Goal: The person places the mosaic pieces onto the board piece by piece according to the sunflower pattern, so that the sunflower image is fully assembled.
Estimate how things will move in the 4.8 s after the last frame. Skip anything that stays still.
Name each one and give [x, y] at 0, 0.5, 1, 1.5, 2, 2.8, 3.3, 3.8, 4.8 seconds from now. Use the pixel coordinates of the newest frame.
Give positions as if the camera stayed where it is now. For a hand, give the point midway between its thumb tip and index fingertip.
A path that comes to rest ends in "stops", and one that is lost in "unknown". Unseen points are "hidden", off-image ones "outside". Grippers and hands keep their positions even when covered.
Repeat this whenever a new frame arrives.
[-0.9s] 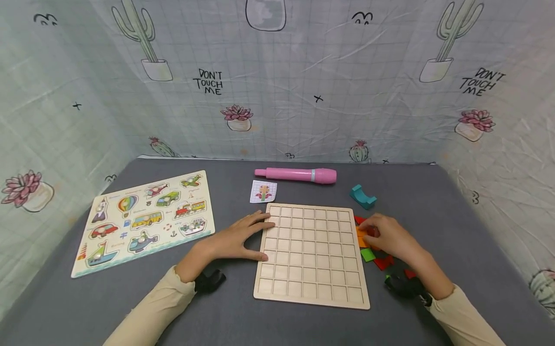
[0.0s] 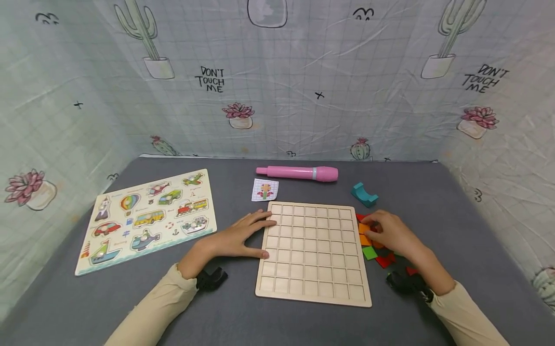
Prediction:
orange square tile: [363, 229] [363, 229] [356, 225] [335, 221] [317, 223] [311, 222] stops
right hand: [362, 230] [361, 229] [355, 224] [333, 219] [316, 221] [309, 223] [310, 224] [313, 224] [351, 217]

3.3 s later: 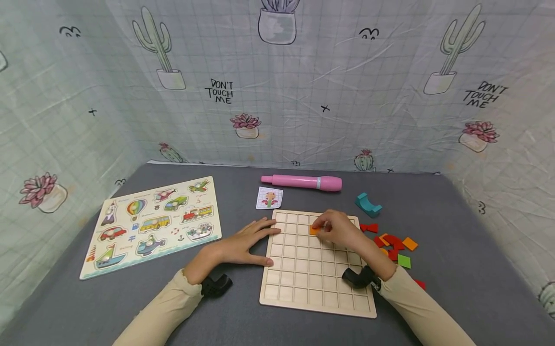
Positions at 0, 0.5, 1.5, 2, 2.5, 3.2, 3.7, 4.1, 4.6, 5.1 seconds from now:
red triangle tile: [363, 227] [363, 227] [363, 227] [363, 227] [364, 227] [366, 229] [367, 227] [358, 227] [339, 227] [328, 229]
right hand: [314, 232] [317, 232] [356, 226] [360, 231] [360, 229] [364, 232] [364, 230] [355, 230] [336, 229] [326, 231]

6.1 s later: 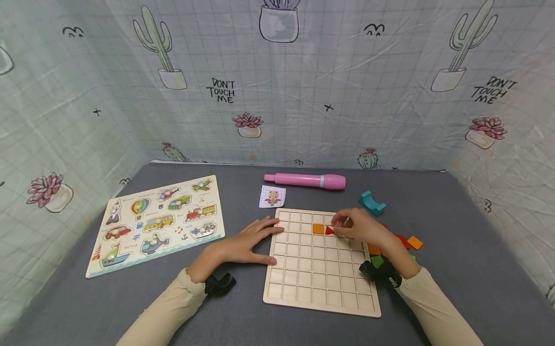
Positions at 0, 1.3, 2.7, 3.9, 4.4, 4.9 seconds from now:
red triangle tile: hidden [394, 250] [392, 249] [365, 234] [339, 223] [316, 224]
right hand: [332, 228] [386, 232] [389, 251] [364, 236] [339, 225] [315, 225]

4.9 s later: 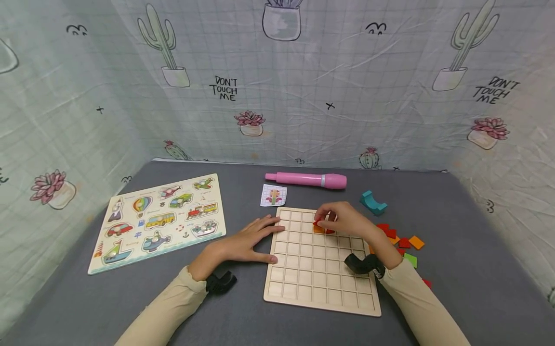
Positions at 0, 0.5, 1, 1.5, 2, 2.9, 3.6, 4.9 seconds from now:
right hand: [316, 224] [305, 228] [306, 228] [306, 230] [304, 231] [341, 232] [373, 245] [376, 243]

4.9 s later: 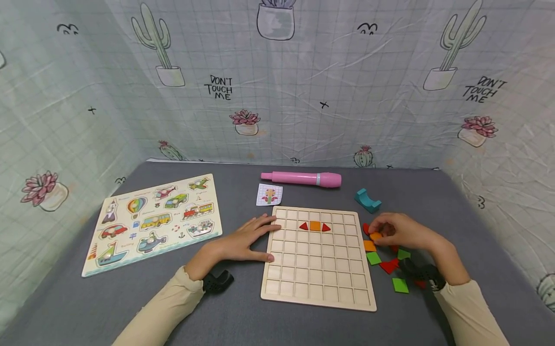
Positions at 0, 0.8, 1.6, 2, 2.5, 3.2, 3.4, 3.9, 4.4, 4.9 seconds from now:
orange round tile: [376, 236] [348, 240] [320, 242] [316, 243] [314, 239] stops
right hand: [371, 239] [345, 244] [318, 247] [316, 246] [313, 242] [323, 242] [330, 243] [352, 242] [365, 249] [365, 246]

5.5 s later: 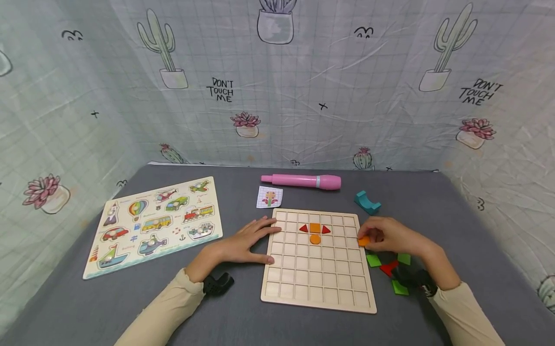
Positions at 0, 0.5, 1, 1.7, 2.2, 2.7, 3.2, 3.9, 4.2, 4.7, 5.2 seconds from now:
orange square tile: [364, 241] [347, 239] [332, 241] stops
orange square tile: [387, 236] [387, 236] [387, 236] [387, 236] [387, 236] [387, 236] [387, 236] [384, 237] [382, 236] [375, 235] [356, 234]
right hand: [362, 244] [345, 244] [330, 244] [326, 243] [333, 241] [356, 240] [376, 240] [380, 240] [378, 240] [372, 239] [353, 237]

